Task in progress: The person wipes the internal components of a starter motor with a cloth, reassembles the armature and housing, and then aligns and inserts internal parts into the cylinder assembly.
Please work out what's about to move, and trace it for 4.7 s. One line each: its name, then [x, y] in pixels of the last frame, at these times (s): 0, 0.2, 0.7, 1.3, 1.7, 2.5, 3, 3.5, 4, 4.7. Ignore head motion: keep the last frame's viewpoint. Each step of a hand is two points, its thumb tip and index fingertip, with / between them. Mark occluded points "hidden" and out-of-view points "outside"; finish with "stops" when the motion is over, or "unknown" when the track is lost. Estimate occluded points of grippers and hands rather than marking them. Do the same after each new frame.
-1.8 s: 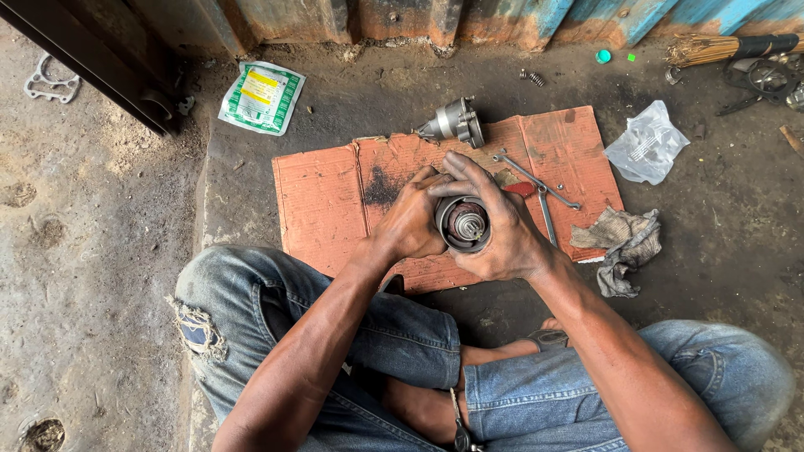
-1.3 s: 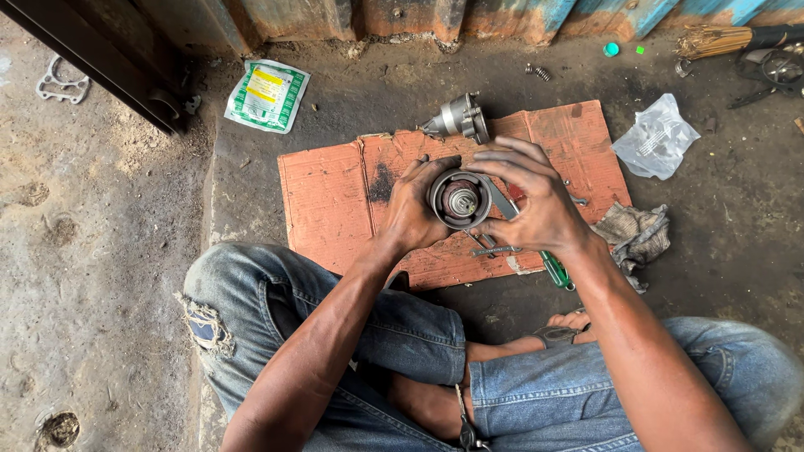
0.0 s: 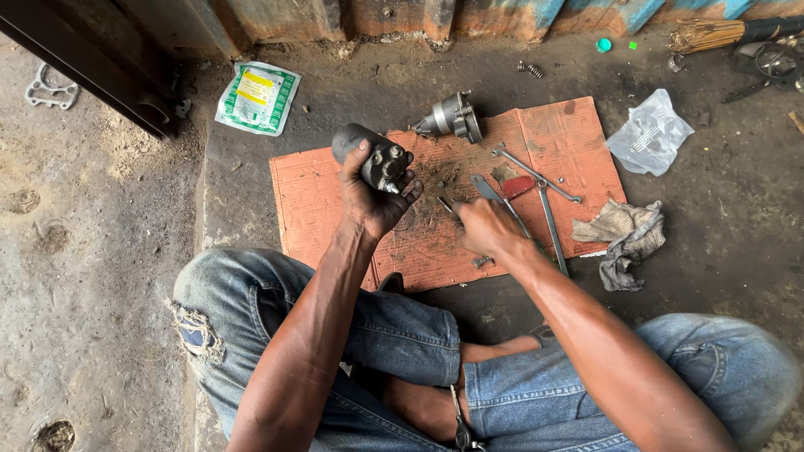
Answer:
black cylindrical starter motor body: [372, 157] [373, 161] [381, 170] [408, 173] [413, 173] [368, 164] [375, 167] [407, 178] [439, 166] [525, 165]
silver starter motor nose housing: [450, 118] [450, 118] [450, 118] [450, 118] [450, 118] [450, 118] [450, 118] [450, 118] [450, 118] [420, 139]
long thin through bolt: hidden [470, 205] [433, 166] [435, 191] hidden hidden hidden hidden hidden hidden
long thin through bolt: hidden hidden hidden hidden hidden [450, 186] [427, 196] [440, 201] hidden hidden
left hand: [362, 141]/[397, 148] [365, 144]/[398, 153] [380, 149]/[405, 160] [423, 169]/[433, 175] [420, 164]/[433, 170] [345, 146]/[389, 147] [364, 152]/[402, 156] [404, 167]/[433, 177] [464, 185]/[446, 170] [442, 179]/[407, 112]
right hand: [480, 227]/[466, 221] [476, 190]/[470, 171] [463, 178]/[462, 166] [430, 194]/[440, 176] [439, 212]/[448, 172] [479, 205]/[484, 206] [448, 207]/[455, 209] [437, 199]/[463, 183] [439, 192]/[452, 149] [557, 158]/[513, 161]

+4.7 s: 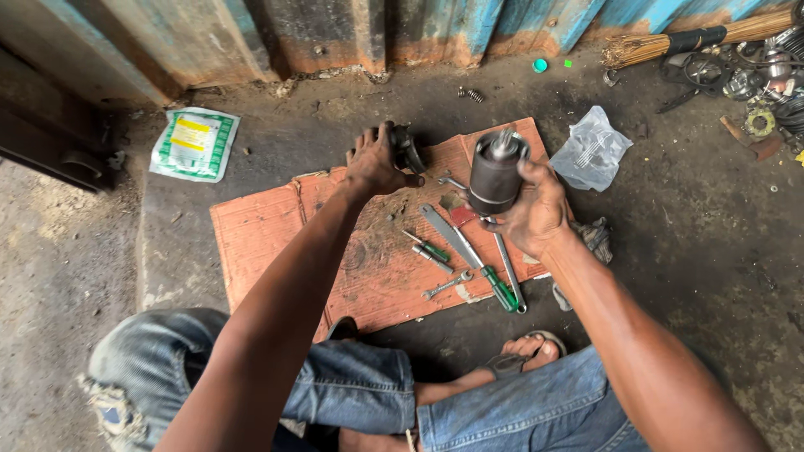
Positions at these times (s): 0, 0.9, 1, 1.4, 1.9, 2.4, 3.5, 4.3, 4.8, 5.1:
black cylindrical starter motor body: [496, 173] [500, 181] [497, 188] [445, 223] [433, 227] [432, 227] [435, 227] [449, 206] [442, 212] [440, 217]
silver starter motor nose housing: [400, 149] [375, 237] [375, 237] [383, 232] [383, 232] [383, 230] [383, 224] [387, 206] stops
left hand: [422, 187]/[387, 123] [387, 239]/[390, 216] [387, 238]/[391, 214] [385, 236]/[406, 206] [387, 237]/[404, 211] [387, 237]/[401, 210] [387, 232]/[387, 206] [395, 231]/[387, 170] [398, 237]/[397, 182] [397, 242]/[412, 180]
right hand: [525, 165]/[486, 169] [509, 167]/[487, 179] [494, 181]/[486, 180] [423, 250]/[458, 200] [413, 253]/[448, 201] [412, 250]/[454, 215] [420, 250]/[458, 196] [452, 234]/[460, 178] [444, 238]/[455, 183] [437, 243]/[452, 190]

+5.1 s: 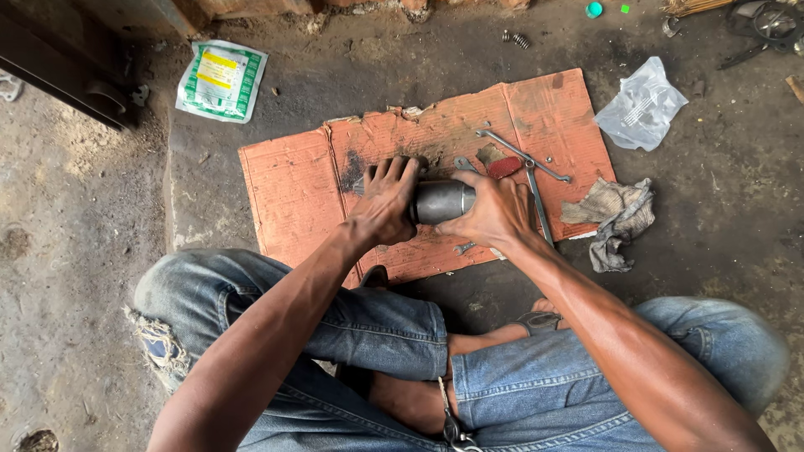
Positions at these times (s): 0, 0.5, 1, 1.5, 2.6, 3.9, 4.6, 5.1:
black cylindrical starter motor body: [443, 202] [446, 203] [452, 200] [451, 199] [454, 198] [453, 187] [457, 196] [456, 196]
left hand: [399, 228]/[413, 162] [409, 233]/[426, 165] [415, 232]/[447, 177] [419, 232]/[446, 175] [410, 230]/[433, 181] [417, 229]/[433, 170] [412, 227]/[437, 185] [415, 229]/[439, 169]
right hand: [440, 230]/[456, 173] [440, 231]/[458, 176] [447, 229]/[465, 177] [447, 233]/[461, 174] [468, 190]/[469, 170] [478, 210]/[475, 139] [481, 174]/[488, 180] [455, 185]/[463, 169]

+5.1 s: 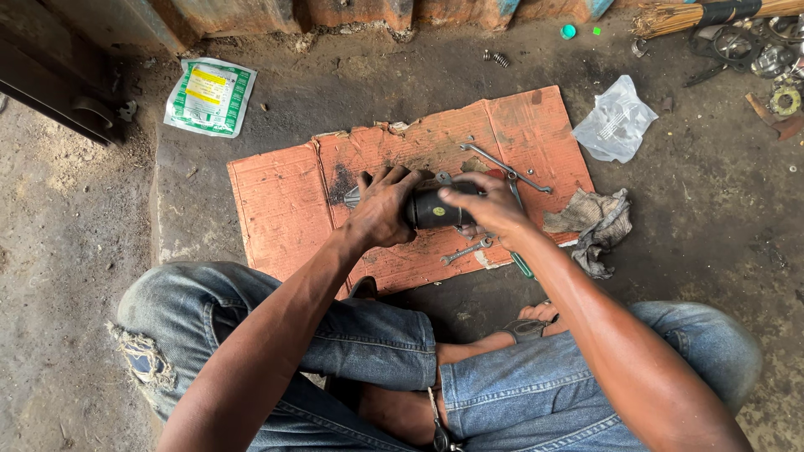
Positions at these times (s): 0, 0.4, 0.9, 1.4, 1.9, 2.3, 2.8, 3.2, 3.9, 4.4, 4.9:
left hand: [405, 240]/[428, 180] [406, 242]/[423, 184] [402, 239]/[419, 186] [402, 238]/[416, 187] [403, 236]/[416, 187] [403, 234]/[414, 187] [403, 233]/[413, 189] [402, 233]/[412, 189] [403, 239]/[418, 181] [407, 236]/[409, 165] [398, 231]/[397, 169]
right hand: [443, 195]/[451, 180] [435, 197]/[449, 183] [449, 184]/[456, 177] [478, 183]/[469, 176] [474, 178]/[462, 169] [478, 175]/[467, 164] [470, 213]/[479, 204] [473, 213]/[473, 196] [448, 218]/[456, 179] [447, 227]/[447, 180] [440, 229]/[443, 176]

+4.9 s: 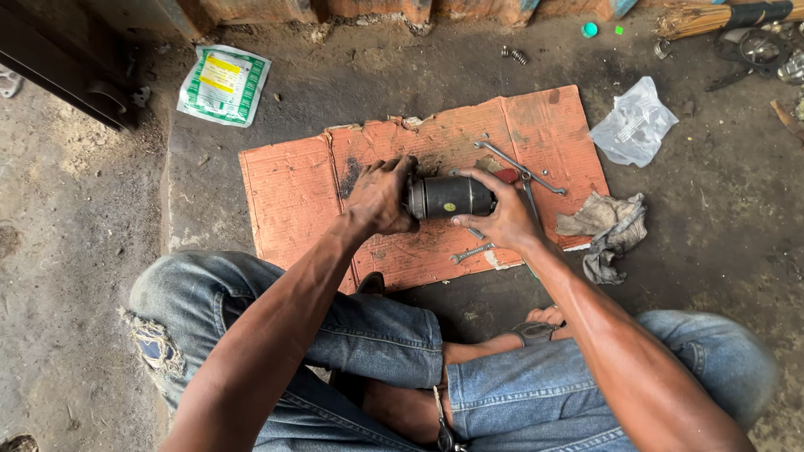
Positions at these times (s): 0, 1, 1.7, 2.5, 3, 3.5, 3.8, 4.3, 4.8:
right hand: [452, 226]/[457, 172] [445, 230]/[451, 174] [449, 229]/[466, 175] [441, 234]/[450, 175] [449, 229]/[455, 174] [472, 220]/[486, 165] [488, 221]/[483, 172] [489, 222]/[477, 171] [496, 194]/[493, 170]

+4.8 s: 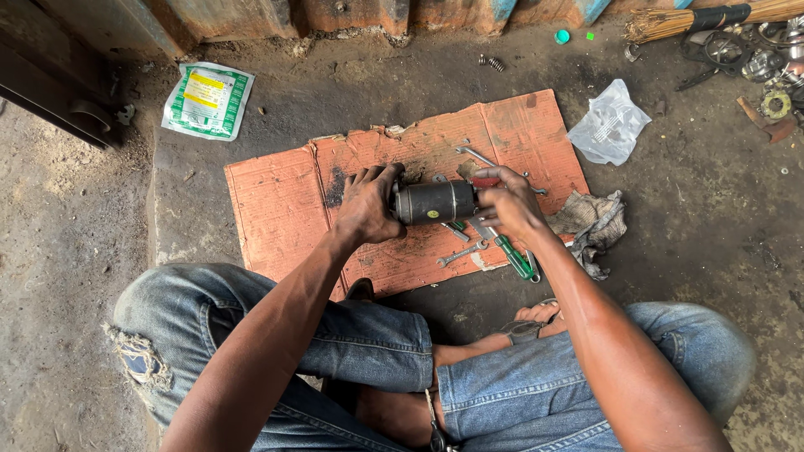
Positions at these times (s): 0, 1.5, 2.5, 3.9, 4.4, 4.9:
right hand: [480, 197]/[477, 174] [446, 212]/[450, 183] [428, 231]/[434, 179] [470, 185]/[470, 193] [467, 186]/[475, 203] [493, 171]/[480, 174]

